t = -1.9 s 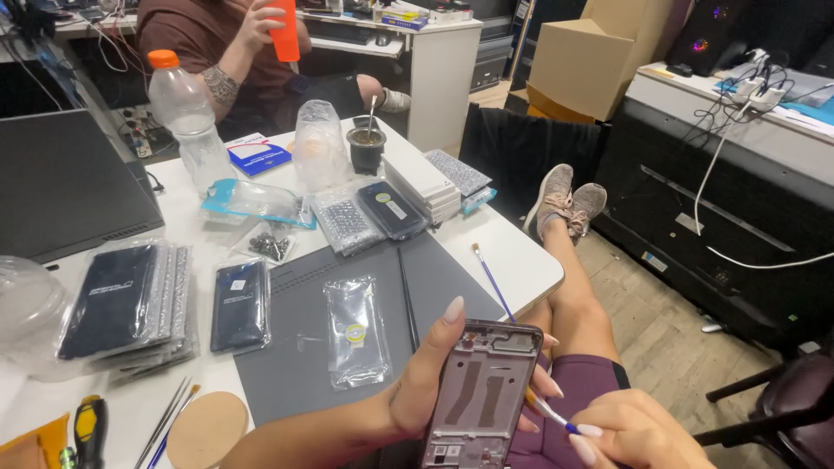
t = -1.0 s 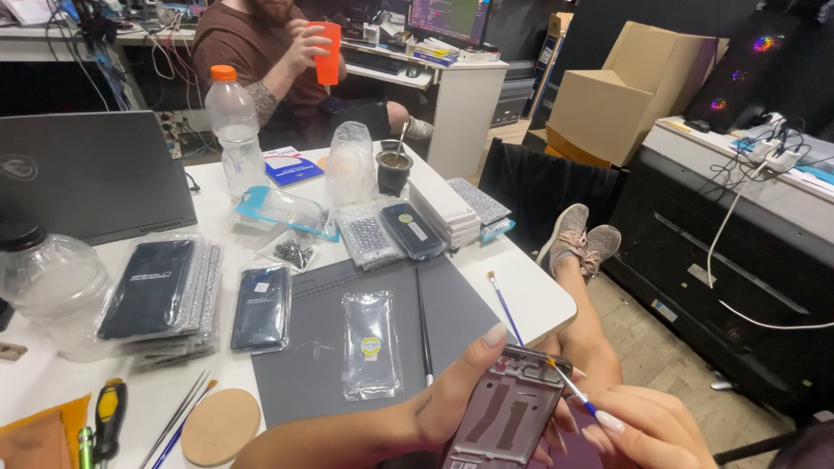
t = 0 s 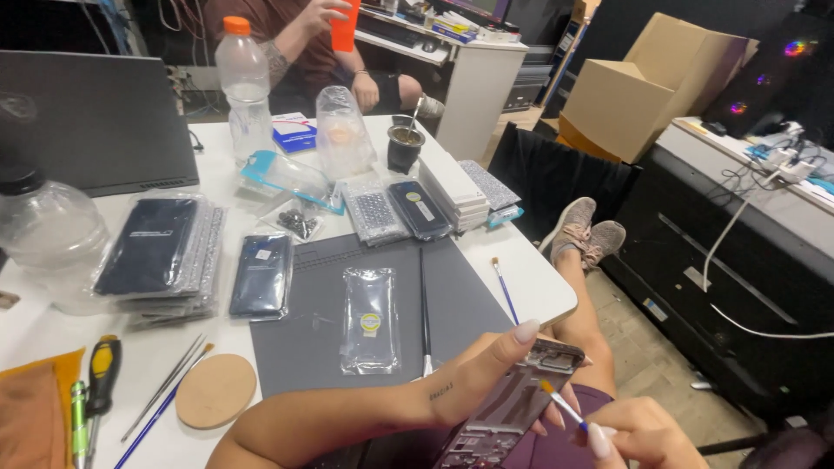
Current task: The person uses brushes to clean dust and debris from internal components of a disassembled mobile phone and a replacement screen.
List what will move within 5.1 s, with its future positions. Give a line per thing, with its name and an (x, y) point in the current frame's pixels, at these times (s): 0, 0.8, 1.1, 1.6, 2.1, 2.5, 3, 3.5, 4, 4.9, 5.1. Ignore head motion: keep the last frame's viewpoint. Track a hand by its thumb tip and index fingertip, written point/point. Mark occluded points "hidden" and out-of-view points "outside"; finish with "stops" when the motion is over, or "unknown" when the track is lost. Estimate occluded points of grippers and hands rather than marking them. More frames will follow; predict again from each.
disassembled phone frame: (511, 408) (514, 399) (513, 400) (513, 401) (524, 405) (519, 377) (510, 359) (506, 365) stops
small blue-handled brush: (584, 426) (572, 437) (562, 441) (586, 429) outside (545, 439) (531, 444) (521, 457) (495, 468) (543, 456) (533, 468)
left hand: (535, 316)/(573, 403) (530, 324)/(569, 378) (517, 307)/(582, 357) (511, 300)/(583, 359) (531, 328)/(589, 370) (529, 334)/(569, 338) (490, 301)/(557, 308) (477, 288)/(557, 311) stops
right hand: (600, 437)/(588, 444) (567, 434)/(579, 459) (561, 441)/outside (580, 416)/(577, 436) (507, 462)/outside (548, 433)/outside (537, 443)/(529, 447) (516, 456)/outside outside (536, 451)/(540, 468) (524, 465)/outside

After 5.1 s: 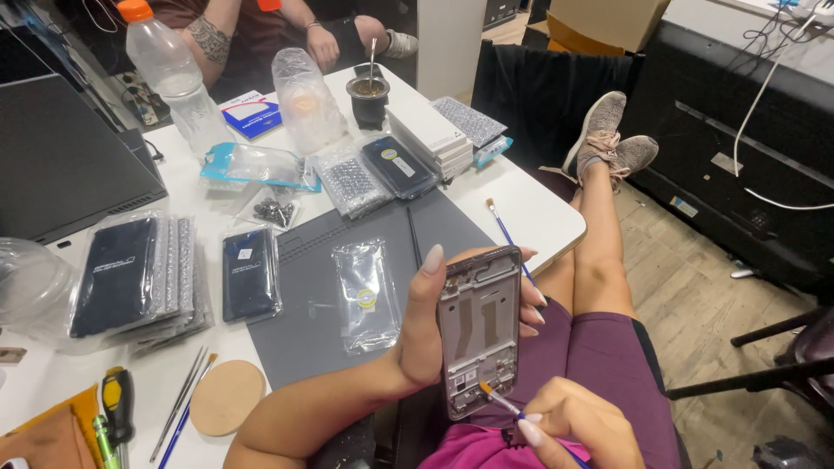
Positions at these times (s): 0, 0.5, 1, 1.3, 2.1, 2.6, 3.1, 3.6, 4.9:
small blue-handled brush: (532, 425) (537, 425) (544, 417) (539, 420) (515, 428) (507, 418) (539, 397) (545, 391) (549, 403)
left hand: (433, 247)/(534, 259) (431, 244)/(532, 257) (430, 240)/(526, 251) (427, 246)/(528, 251) (440, 277)/(524, 260) (439, 307)/(520, 263) (446, 325)/(523, 268) (458, 323)/(529, 267) (433, 227)/(525, 247)
right hand: (520, 423)/(546, 445) (525, 418)/(556, 453) (537, 412)/(553, 444) (533, 414)/(543, 448) (535, 420)/(530, 450) (518, 428)/(504, 436) (557, 387)/(527, 407) (558, 370)/(528, 399) (551, 428)/(539, 425)

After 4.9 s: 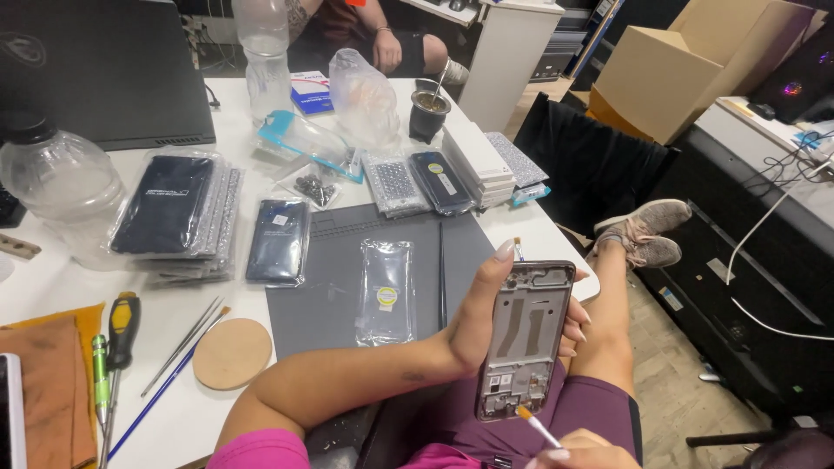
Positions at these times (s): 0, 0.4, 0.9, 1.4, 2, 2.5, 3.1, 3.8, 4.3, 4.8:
disassembled phone frame: (524, 339) (528, 344) (531, 347) (522, 326) (502, 318) (501, 327) (507, 320) (511, 322) (513, 330) (536, 356)
small blue-handled brush: (554, 443) (527, 432) (532, 453) (604, 416) (526, 344) (525, 352) hidden hidden hidden hidden
left hand: (505, 244)/(586, 287) (506, 246)/(588, 292) (509, 248)/(595, 294) (513, 236)/(580, 268) (564, 262)/(541, 254) (554, 282)/(544, 271) (534, 250)/(515, 266) (533, 251)/(525, 266) (545, 270)/(526, 284) (577, 311)/(571, 295)
right hand: (552, 467)/(538, 461) (555, 460)/(517, 444) (564, 455)/outside (594, 384)/(591, 371) (530, 366)/(514, 386) (515, 352)/(503, 335) (502, 360)/(501, 368) (495, 360)/(483, 353) (565, 338)/(500, 335) (524, 392)/(509, 369)

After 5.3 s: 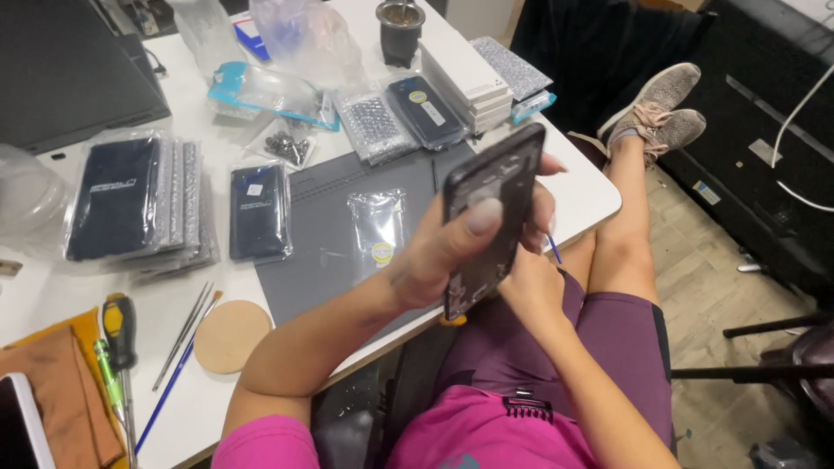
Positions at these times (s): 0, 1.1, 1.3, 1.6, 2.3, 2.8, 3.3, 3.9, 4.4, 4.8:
disassembled phone frame: (493, 224) (524, 296) (527, 295) (521, 297) (515, 293) (513, 294) (517, 298) (546, 294) (558, 303) (563, 312)
small blue-handled brush: hidden (604, 407) (578, 415) (593, 420) (593, 416) (596, 417) (578, 419) (558, 420) (564, 412) (534, 395)
left hand: (493, 215)/(556, 170) (486, 320)/(595, 247) (492, 332)/(593, 251) (475, 309)/(590, 245) (464, 300)/(590, 240) (466, 297)/(586, 241) (480, 328)/(583, 246) (524, 209)/(629, 257) (539, 219)/(639, 278) (562, 237)/(640, 294)
right hand: (491, 258)/(503, 251) (581, 383)/(585, 380) (551, 399)/(550, 402) (546, 391)/(545, 402) (570, 398)/(568, 398) (567, 393)/(570, 404) (551, 395)/(555, 404) (521, 406)/(532, 411) (516, 399)/(526, 401) (515, 399)/(530, 404)

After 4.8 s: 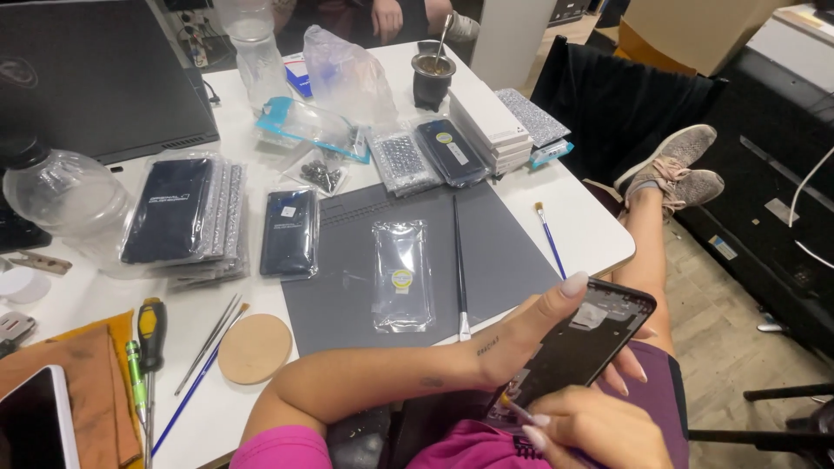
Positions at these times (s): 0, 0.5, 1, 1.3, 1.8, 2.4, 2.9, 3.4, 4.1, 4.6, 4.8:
disassembled phone frame: (573, 348) (570, 361) (564, 376) (569, 381) (571, 372) (564, 365) (562, 363) (563, 359) (561, 354) (564, 345) (560, 339)
small blue-handled brush: (542, 427) (592, 424) (660, 411) (653, 409) (634, 411) (660, 432) (656, 428) (648, 433) (623, 455) (613, 461) (612, 461)
left hand: (576, 276)/(648, 337) (583, 279)/(644, 352) (596, 283)/(603, 358) (594, 293)/(623, 344) (583, 298)/(639, 348) (591, 304)/(619, 369) (597, 300)/(625, 366) (600, 304)/(617, 375) (575, 279)/(623, 345) (564, 267)/(631, 326) (554, 259)/(626, 317)
right hand: (523, 430)/(537, 436) (544, 403)/(560, 419) (599, 367)/(616, 381) (620, 361)/(636, 367) (619, 371)/(627, 380) (625, 387)/(628, 400) (622, 400)/(631, 405) (609, 400)/(617, 417) (584, 422)/(597, 445) (570, 430)/(586, 443) (559, 430)/(576, 443)

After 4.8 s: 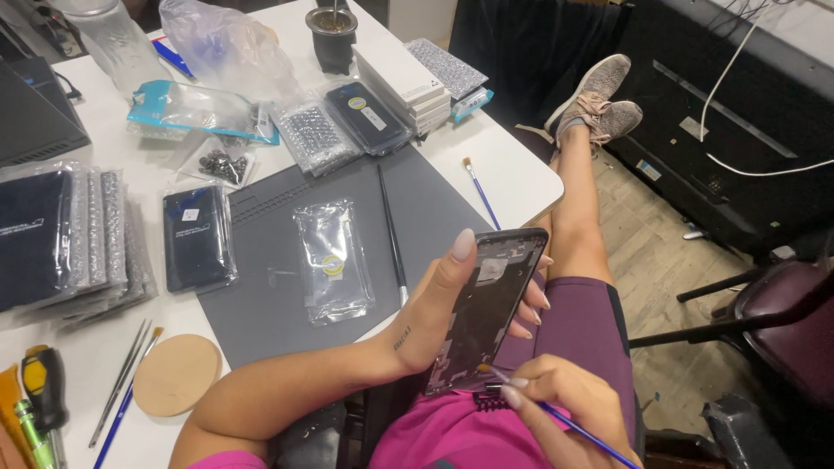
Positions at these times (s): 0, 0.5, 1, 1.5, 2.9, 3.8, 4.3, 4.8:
disassembled phone frame: (485, 310) (488, 304) (431, 239) (458, 245) (513, 385) (417, 390) (504, 382) (632, 368)
small blue-handled brush: (554, 413) (497, 420) (449, 285) (418, 198) (408, 223) stops
clear plastic sleeve with round yellow sticker: (332, 262) (332, 262) (332, 262) (332, 262) (348, 240) (458, 327) (439, 358) (415, 339)
left hand: (463, 231)/(549, 273) (467, 239)/(546, 258) (386, 195)/(481, 176) (443, 183)/(502, 192) (369, 288)/(312, 224) (415, 352)/(426, 350) (433, 360)/(416, 357) (415, 323)/(402, 327)
right hand: (502, 395)/(518, 404) (468, 425)/(488, 437) (463, 263)/(468, 280) (487, 252)/(453, 252) (568, 395)/(560, 407) (455, 374)/(443, 369) (567, 379)/(535, 370) (716, 375)/(704, 379)

